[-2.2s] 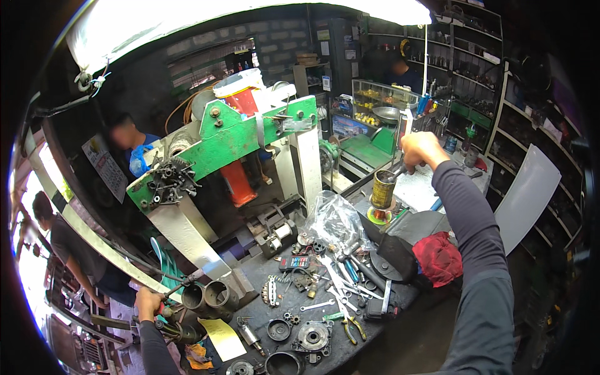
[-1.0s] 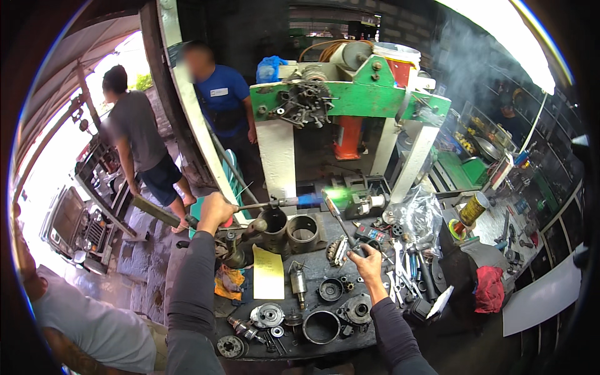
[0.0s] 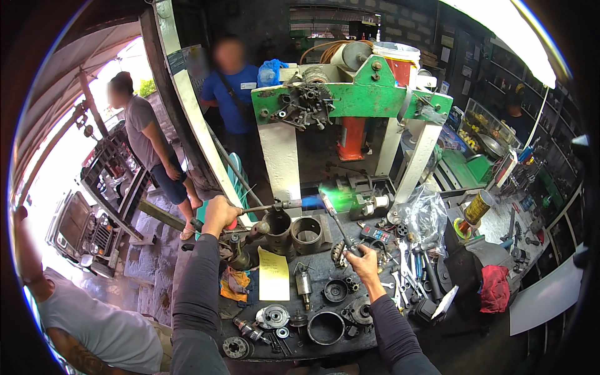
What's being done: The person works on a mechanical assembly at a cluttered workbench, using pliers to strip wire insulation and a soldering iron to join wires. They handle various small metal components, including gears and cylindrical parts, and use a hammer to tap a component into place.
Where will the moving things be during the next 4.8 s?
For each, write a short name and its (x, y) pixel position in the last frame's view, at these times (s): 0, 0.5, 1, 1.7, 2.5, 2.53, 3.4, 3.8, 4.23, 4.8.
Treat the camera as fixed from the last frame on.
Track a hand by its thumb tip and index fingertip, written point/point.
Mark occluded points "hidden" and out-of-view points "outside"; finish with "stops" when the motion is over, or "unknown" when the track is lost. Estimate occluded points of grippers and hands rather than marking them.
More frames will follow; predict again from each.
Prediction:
large soldering iron with black handle: (339, 226) (339, 225) (338, 226) (338, 226) (354, 243) (357, 248) (527, 322) (543, 302) (545, 270) (536, 270)
red spool of solder wire: hidden hidden hidden hidden hidden hidden (488, 366) (516, 333) (515, 306) (511, 295)
left hand: (240, 211)/(230, 211) (241, 211)/(225, 213) (240, 212)/(225, 212) (241, 213)/(225, 211) (236, 198)/(224, 199) (232, 194)/(221, 196) (501, 350)/(495, 352) (524, 323)/(519, 327) (519, 295)/(516, 296) (509, 282)/(507, 286)
right hand: (344, 252)/(350, 253) (343, 252)/(348, 255) (342, 254)/(347, 256) (343, 254)/(348, 258) (356, 274)/(359, 279) (358, 277)/(361, 282) (509, 343)/(511, 343) (530, 314)/(532, 315) (539, 287)/(541, 289) (547, 278)/(547, 269)

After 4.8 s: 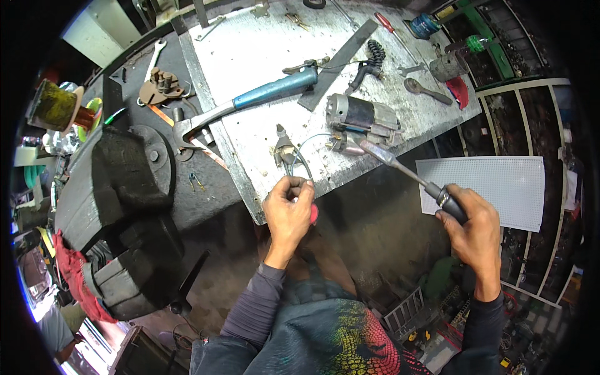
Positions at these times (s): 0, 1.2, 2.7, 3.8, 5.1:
large soldering iron with black handle: (410, 172) (391, 161) (397, 160) (393, 159) (399, 161)
red spool of solder wire: (313, 214) (319, 205) (322, 200) hidden hidden
left hand: (307, 182)/(305, 188) (311, 176)/(308, 181) (315, 170)/(310, 175) (319, 165)/(315, 171) (323, 162)/(315, 165)
right hand: (445, 216)/(450, 191) (437, 201)/(434, 168) (445, 201)/(437, 165) (443, 197)/(434, 162) (447, 200)/(444, 166)

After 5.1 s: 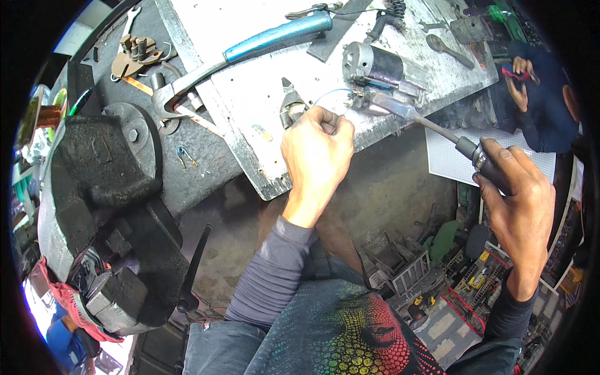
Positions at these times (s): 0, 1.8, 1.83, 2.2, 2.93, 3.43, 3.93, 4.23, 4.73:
large soldering iron with black handle: (438, 129) (430, 117) (429, 117) (429, 113) (466, 130) (437, 121) (433, 107) (436, 96) (462, 104)
red spool of solder wire: hidden hidden hidden hidden (348, 168) (354, 157) (357, 157) (358, 159) (353, 162)
left hand: (341, 123)/(331, 126) (345, 125)/(336, 128) (345, 125)/(336, 128) (349, 120)/(338, 122) (344, 128)/(348, 134) (344, 120)/(345, 128) (346, 124)/(348, 132) stops
right hand: (488, 183)/(490, 145) (495, 167)/(490, 128) (494, 166)/(489, 127) (492, 162)/(487, 123) (515, 189)/(519, 149) (496, 173)/(494, 132) (502, 150)/(494, 106) (508, 130)/(498, 85) (524, 154)/(526, 110)

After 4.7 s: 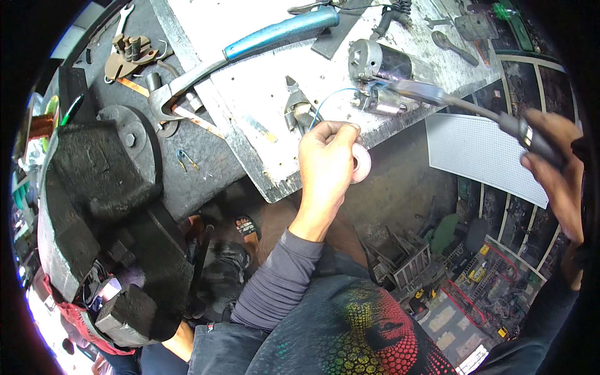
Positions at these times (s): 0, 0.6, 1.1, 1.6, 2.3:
large soldering iron with black handle: (472, 108) (462, 205) (457, 169) (457, 122) (450, 111)
left hand: (351, 128)/(358, 134) (343, 131)/(350, 132) (344, 137)/(353, 145) (354, 127)/(359, 140) (357, 124)/(359, 140)
right hand: (531, 161)/(535, 118) (452, 249)/(456, 235) (480, 208)/(493, 191) (509, 161)/(511, 124) (511, 148)/(506, 107)

